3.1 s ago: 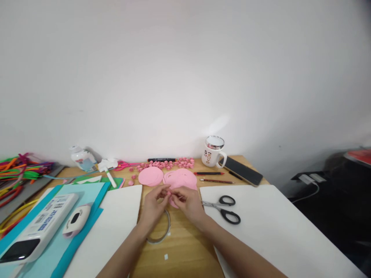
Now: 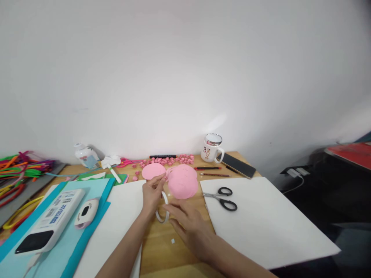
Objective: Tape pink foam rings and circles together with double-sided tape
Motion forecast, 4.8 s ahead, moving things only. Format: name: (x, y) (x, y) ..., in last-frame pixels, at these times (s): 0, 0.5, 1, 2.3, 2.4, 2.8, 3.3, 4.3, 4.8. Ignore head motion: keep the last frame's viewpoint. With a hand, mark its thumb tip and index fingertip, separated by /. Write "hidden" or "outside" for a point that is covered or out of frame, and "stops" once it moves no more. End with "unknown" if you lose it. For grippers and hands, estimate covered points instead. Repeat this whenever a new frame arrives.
small rolled pink rosette: (166, 177) (167, 176) (168, 177) (172, 181) (174, 183) (179, 188) (175, 185) (172, 181) (169, 180)
roll of double-sided tape: (162, 208) (161, 208) (160, 208) (161, 214) (161, 215) (162, 218) (161, 215) stops
black-handled scissors: (221, 198) (222, 198) (204, 195) (181, 218) (182, 219) (186, 208) (222, 202) (220, 198) (220, 198)
left hand: (167, 178)/(166, 175) (168, 179)/(167, 175) (169, 180)/(169, 174) (174, 184)/(174, 180) (175, 185)/(176, 181) (179, 189)/(181, 186) (177, 189)/(179, 185) (172, 183)/(172, 178) (170, 181)/(169, 175)
right hand: (175, 221)/(162, 209) (234, 200)/(221, 192) (208, 203)/(200, 191) (182, 230)/(180, 218) (183, 230)/(182, 221) (189, 218)/(183, 198) (226, 196)/(216, 194) (207, 191)/(207, 194) (172, 186)/(170, 189)

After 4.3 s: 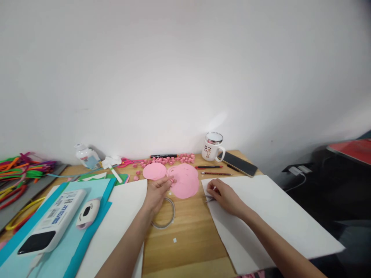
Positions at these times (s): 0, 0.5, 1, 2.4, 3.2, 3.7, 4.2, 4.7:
right hand: (208, 190)/(209, 193) (173, 185)/(171, 188) (172, 182)/(172, 186) (175, 182)/(174, 186) (177, 180)/(177, 185) (176, 186)/(175, 185) (179, 182)/(176, 183) (179, 181)/(176, 182)

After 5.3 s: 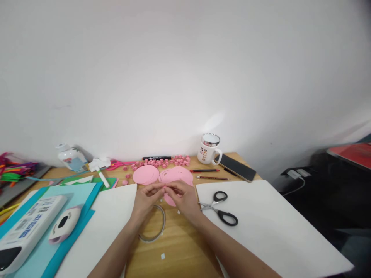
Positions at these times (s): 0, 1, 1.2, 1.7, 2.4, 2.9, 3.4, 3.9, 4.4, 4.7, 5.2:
spiral-cut pink circle: (178, 177) (178, 177) (178, 177) (178, 177) (178, 177) (178, 177) (178, 177) (175, 187) (174, 188) (173, 191) (164, 179)
left hand: (168, 191)/(165, 185) (167, 189)/(167, 186) (165, 188)/(165, 184) (158, 183)/(159, 183) (122, 181)/(125, 180) (126, 181)/(128, 178) (153, 184)/(153, 182) (166, 192)/(165, 189) (164, 190)/(164, 188) (162, 187)/(163, 189) (144, 175)/(165, 184)
right hand: (168, 190)/(164, 188) (169, 187)/(167, 188) (168, 190)/(165, 189) (167, 183)/(166, 185) (126, 172)/(128, 174) (148, 163)/(146, 163) (182, 204)/(177, 198) (186, 189)/(186, 185) (187, 186)/(184, 182) (186, 185)/(184, 186) (175, 179)/(178, 178)

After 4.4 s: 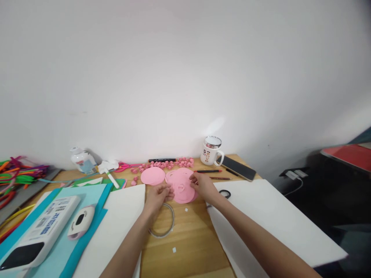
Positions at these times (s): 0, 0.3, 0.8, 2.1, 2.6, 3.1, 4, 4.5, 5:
spiral-cut pink circle: (181, 186) (182, 188) (176, 176) (170, 199) (172, 200) stops
left hand: (173, 188)/(172, 187) (171, 185)/(171, 187) (155, 174)/(174, 182) (169, 183)/(170, 183) (174, 186)/(172, 186) stops
right hand: (193, 185)/(190, 182) (193, 183)/(191, 184) (185, 176)/(187, 176) (174, 192)/(175, 185) (177, 186)/(175, 189) (177, 190)/(173, 187) (176, 189)/(175, 188) (176, 189)/(174, 188) (177, 190)/(175, 185)

